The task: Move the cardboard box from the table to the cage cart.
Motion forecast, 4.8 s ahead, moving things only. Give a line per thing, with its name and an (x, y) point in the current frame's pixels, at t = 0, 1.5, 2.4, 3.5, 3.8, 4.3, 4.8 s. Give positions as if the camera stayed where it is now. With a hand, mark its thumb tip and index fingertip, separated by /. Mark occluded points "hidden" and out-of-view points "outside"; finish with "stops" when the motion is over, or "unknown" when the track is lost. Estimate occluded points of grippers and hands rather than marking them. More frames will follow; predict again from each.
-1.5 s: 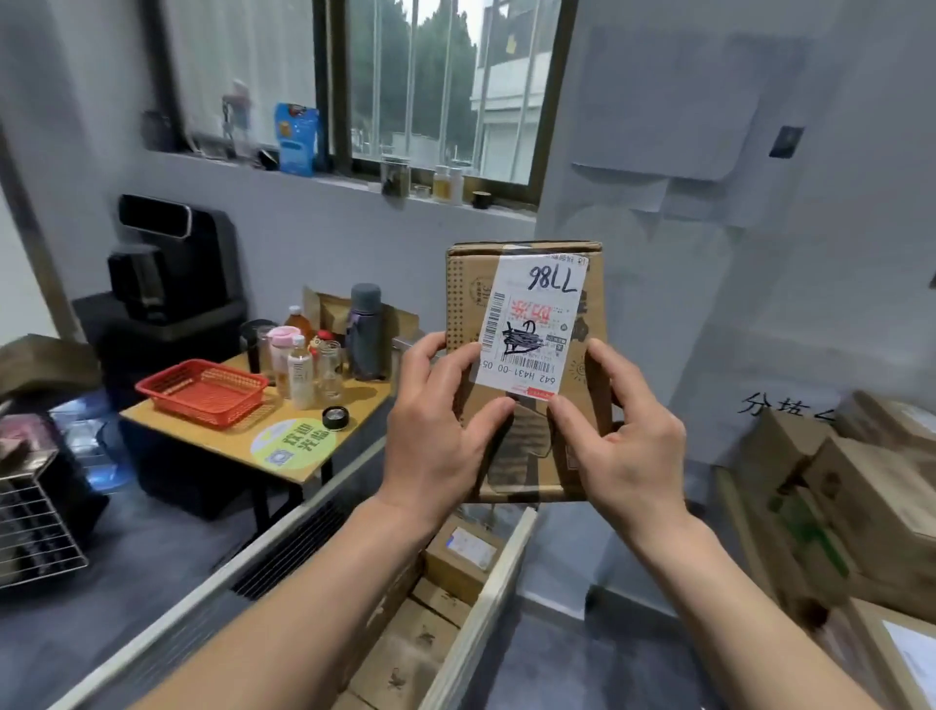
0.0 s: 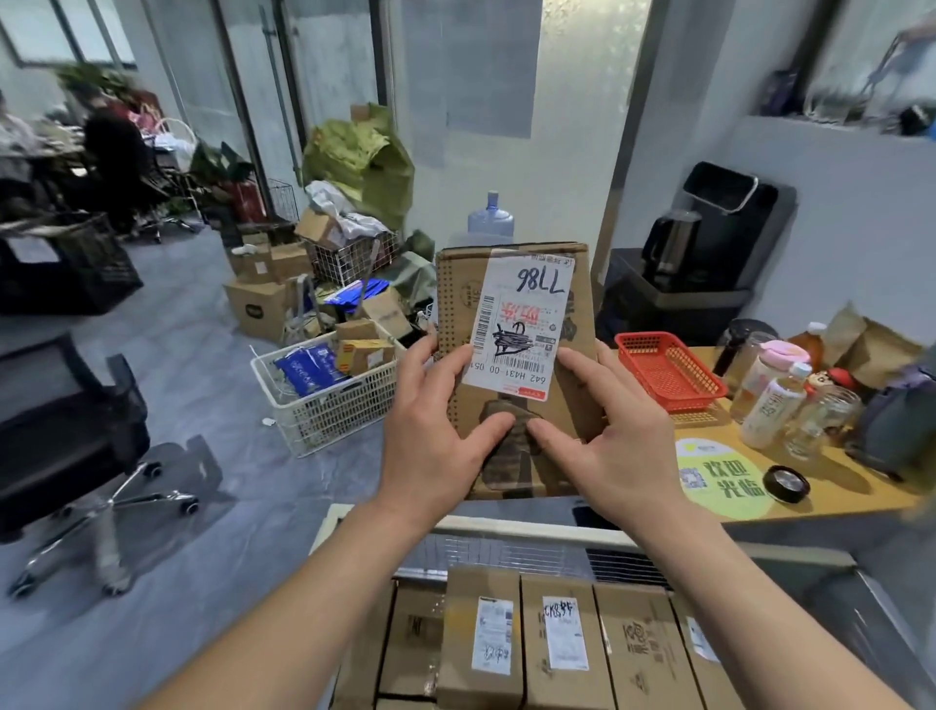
small printed cardboard box marked 7786: (519, 369) (410, 613) (415, 619) (414, 662) stops
left hand: (505, 414)/(467, 349) (398, 634)/(391, 595) (398, 636)/(399, 594) (498, 541)/(492, 473) (712, 597)/(690, 467) unknown
right hand: (535, 424)/(559, 349) (412, 650)/(419, 607) (410, 686)/(419, 637) (536, 551)/(581, 515) (825, 664)/(918, 586) unknown

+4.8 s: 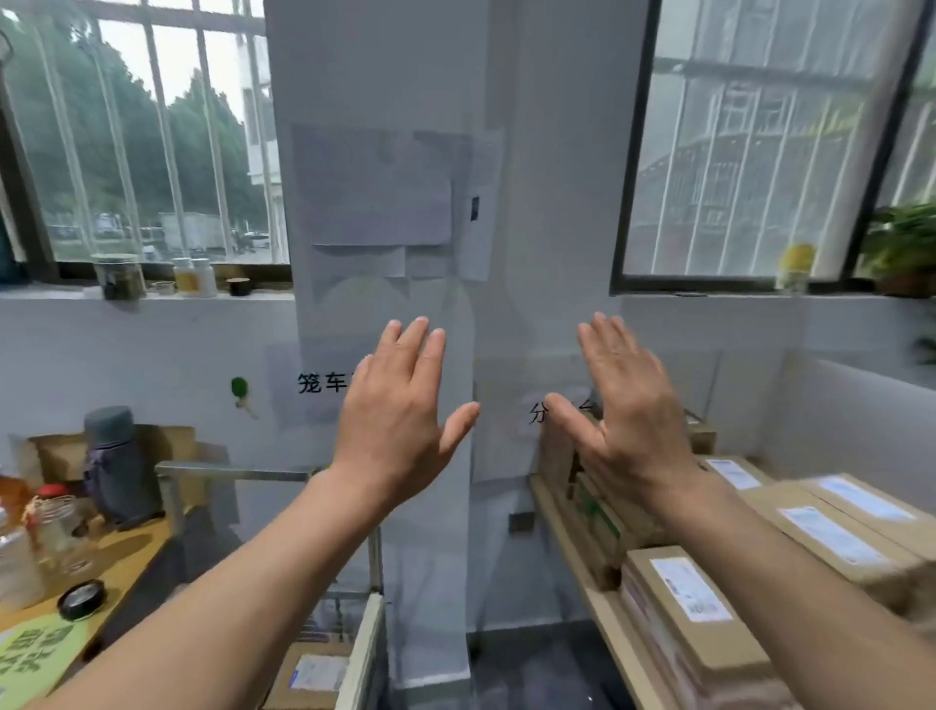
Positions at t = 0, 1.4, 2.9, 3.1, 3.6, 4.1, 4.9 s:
creased cardboard box with white label: (834, 545) (834, 545) (805, 528) (816, 520) (875, 433) (636, 395) outside
left hand: (472, 401)/(430, 343) (845, 454)/(801, 394) (790, 545)/(758, 503) (792, 543)/(764, 492) (821, 478)/(773, 411) (593, 424)/(548, 380) outside
right hand: (552, 390)/(585, 327) outside (837, 548)/(859, 532) (843, 543)/(874, 512) (881, 471)/outside (652, 419)/(686, 358) (60, 523)/(88, 450)

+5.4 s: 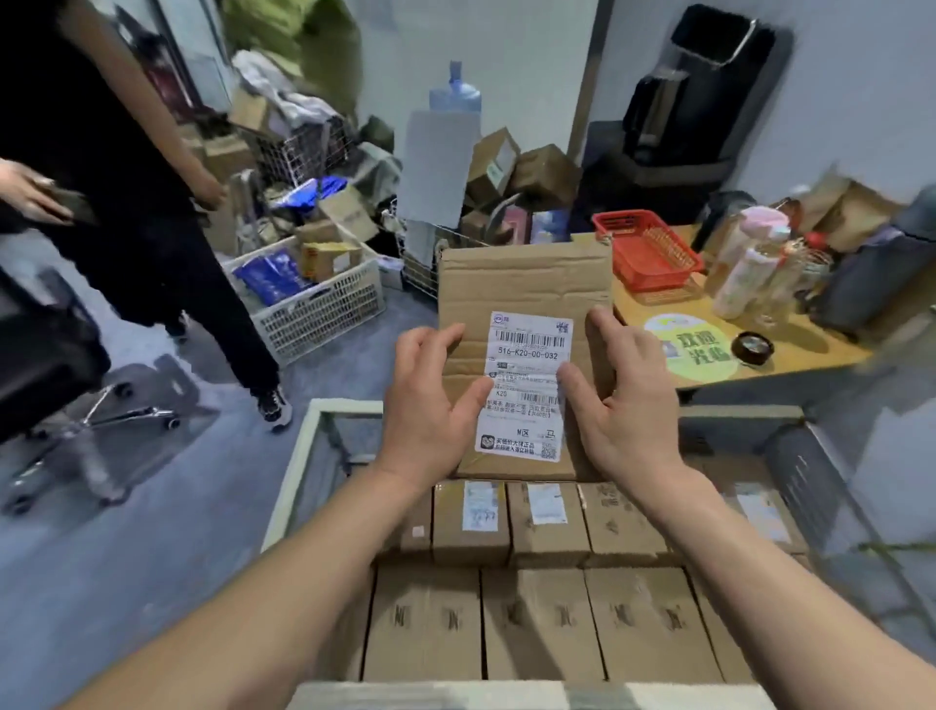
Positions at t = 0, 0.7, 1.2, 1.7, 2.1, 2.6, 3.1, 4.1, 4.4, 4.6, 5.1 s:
creased cardboard box with white label: (526, 362) (390, 547) (376, 592) (357, 599) (356, 601) (355, 609) (351, 605) (346, 612) (346, 606) (356, 611) hidden
left hand: (489, 379)/(461, 329) (361, 557)/(351, 516) (350, 595)/(342, 557) (326, 608)/(329, 560) (327, 608)/(328, 561) (324, 620)/(324, 573) (321, 618)/(326, 575) (310, 627)/(313, 594) (323, 609)/(319, 575) (382, 544)/(368, 500) (681, 406)/(669, 305)
right hand: (565, 366)/(598, 312) (411, 541)/(427, 497) (395, 583)/(405, 547) (374, 599)/(383, 552) (373, 600)/(387, 555) (371, 615)/(380, 568) (363, 616)/(372, 566) (375, 636)/(370, 572) (397, 592)/(401, 546) (437, 537)/(450, 489) (767, 407)/(836, 336)

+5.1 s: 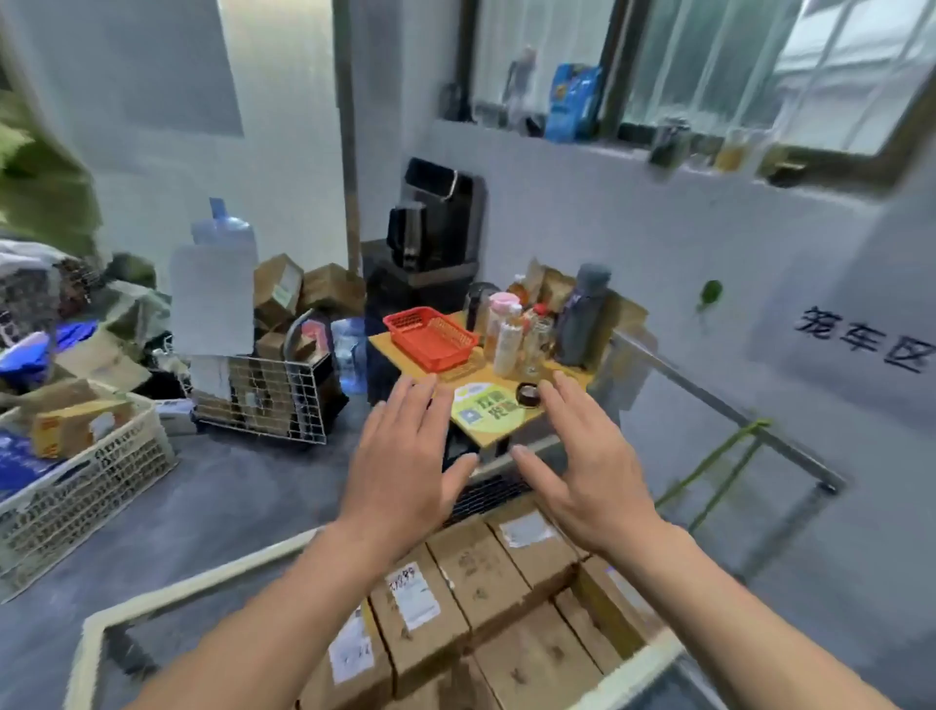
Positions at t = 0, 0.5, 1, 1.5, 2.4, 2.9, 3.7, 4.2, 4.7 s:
left hand: (473, 461)/(441, 390) outside unknown
right hand: (514, 443)/(539, 384) outside unknown

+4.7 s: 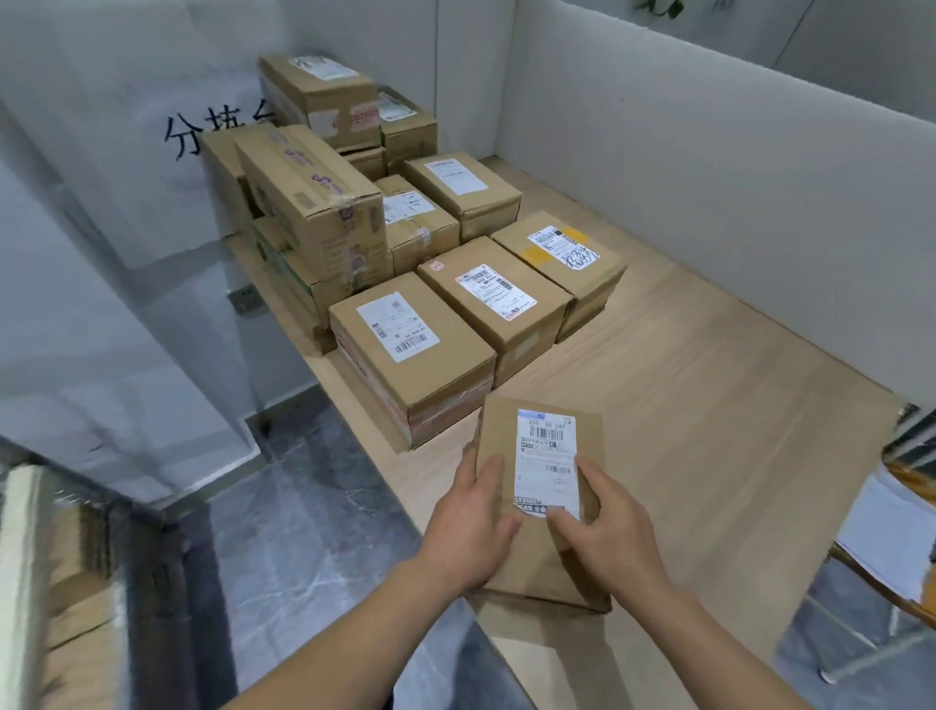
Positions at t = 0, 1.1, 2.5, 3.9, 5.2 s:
cardboard box with blue-cornered white label: (541, 498) hidden hidden outside hidden
right hand: (553, 510)/(564, 457) outside unknown

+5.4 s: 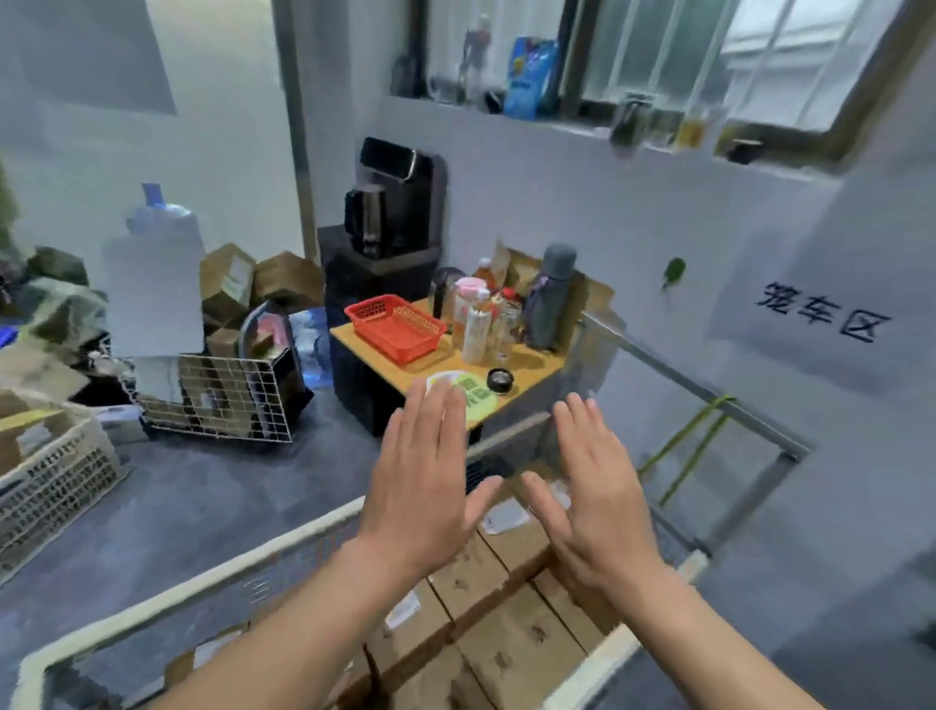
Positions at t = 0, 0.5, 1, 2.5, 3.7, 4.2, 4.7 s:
taped cardboard box with white QR label: hidden outside outside outside outside (717, 470) (501, 412)
left hand: (498, 476)/(449, 389) outside unknown
right hand: (525, 470)/(557, 406) outside unknown

